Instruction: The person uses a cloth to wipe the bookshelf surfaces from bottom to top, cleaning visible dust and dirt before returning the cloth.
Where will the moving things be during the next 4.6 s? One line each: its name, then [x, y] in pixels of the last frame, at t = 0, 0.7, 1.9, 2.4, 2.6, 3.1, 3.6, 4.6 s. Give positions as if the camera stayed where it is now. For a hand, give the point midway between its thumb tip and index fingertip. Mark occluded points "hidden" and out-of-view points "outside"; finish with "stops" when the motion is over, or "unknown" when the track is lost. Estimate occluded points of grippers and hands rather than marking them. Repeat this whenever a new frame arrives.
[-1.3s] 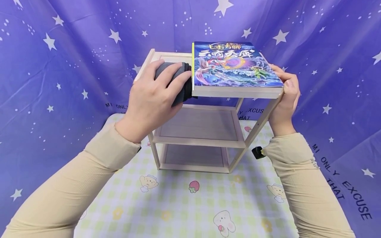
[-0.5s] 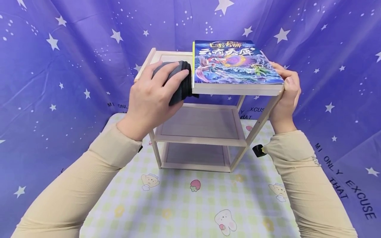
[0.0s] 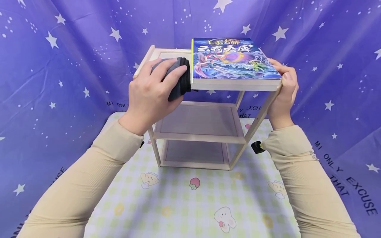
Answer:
dark gray cleaning cloth: [171, 78] [172, 78] [173, 78] [172, 77] [172, 78] [170, 78] [162, 80] [143, 98]
left hand: [188, 78] [189, 78] [188, 78] [189, 78] [188, 79] [185, 80] [174, 82] [143, 83]

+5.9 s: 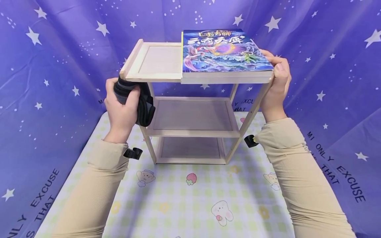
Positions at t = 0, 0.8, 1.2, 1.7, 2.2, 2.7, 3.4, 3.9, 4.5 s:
dark gray cleaning cloth: [136, 99] [135, 99] [135, 100] [137, 110] [140, 118] [142, 123] [143, 126] [143, 127] [141, 124]
left hand: [136, 84] [136, 83] [135, 85] [138, 95] [141, 104] [144, 112] [145, 116] [146, 116] [145, 110]

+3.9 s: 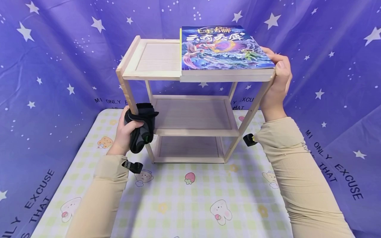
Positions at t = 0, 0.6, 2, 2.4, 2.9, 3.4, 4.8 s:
dark gray cleaning cloth: [141, 126] [139, 123] [130, 103] [134, 108] [135, 110] [135, 110] [140, 128]
left hand: [144, 115] [142, 109] [131, 86] [135, 94] [137, 97] [137, 97] [140, 119]
right hand: [277, 58] [276, 58] [277, 58] [276, 58] [276, 58] [274, 53] [271, 52]

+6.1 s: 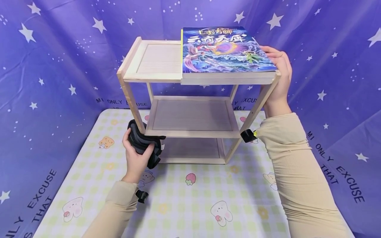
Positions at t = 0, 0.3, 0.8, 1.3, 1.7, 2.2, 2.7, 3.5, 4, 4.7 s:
dark gray cleaning cloth: [146, 143] [147, 143] [149, 143] [150, 148] [151, 150] [153, 154] [154, 157] stops
left hand: [145, 136] [148, 131] [148, 132] [149, 136] [151, 139] [152, 144] [154, 150] [160, 156] [162, 158] [157, 149]

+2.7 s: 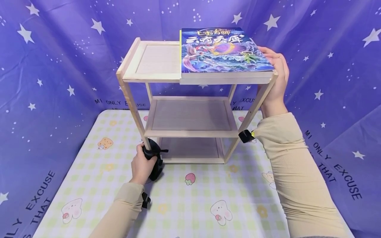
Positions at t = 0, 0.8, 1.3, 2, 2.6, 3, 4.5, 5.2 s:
dark gray cleaning cloth: [154, 157] [153, 160] [152, 160] [154, 159] [151, 158] [152, 158] [145, 145] [149, 151]
left hand: [154, 151] [159, 156] [161, 158] [156, 150] [156, 149] [156, 150] [148, 135] [152, 143]

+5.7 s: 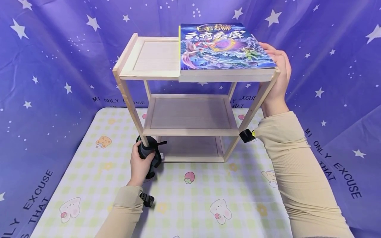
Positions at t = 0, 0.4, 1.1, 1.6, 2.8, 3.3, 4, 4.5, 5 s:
dark gray cleaning cloth: [149, 153] [149, 154] [145, 158] [143, 159] [150, 164] [179, 164] [203, 158] [218, 154] [233, 150]
left hand: [152, 146] [152, 147] [147, 154] [145, 156] [153, 159] [184, 158] [209, 150] [225, 145] [239, 138]

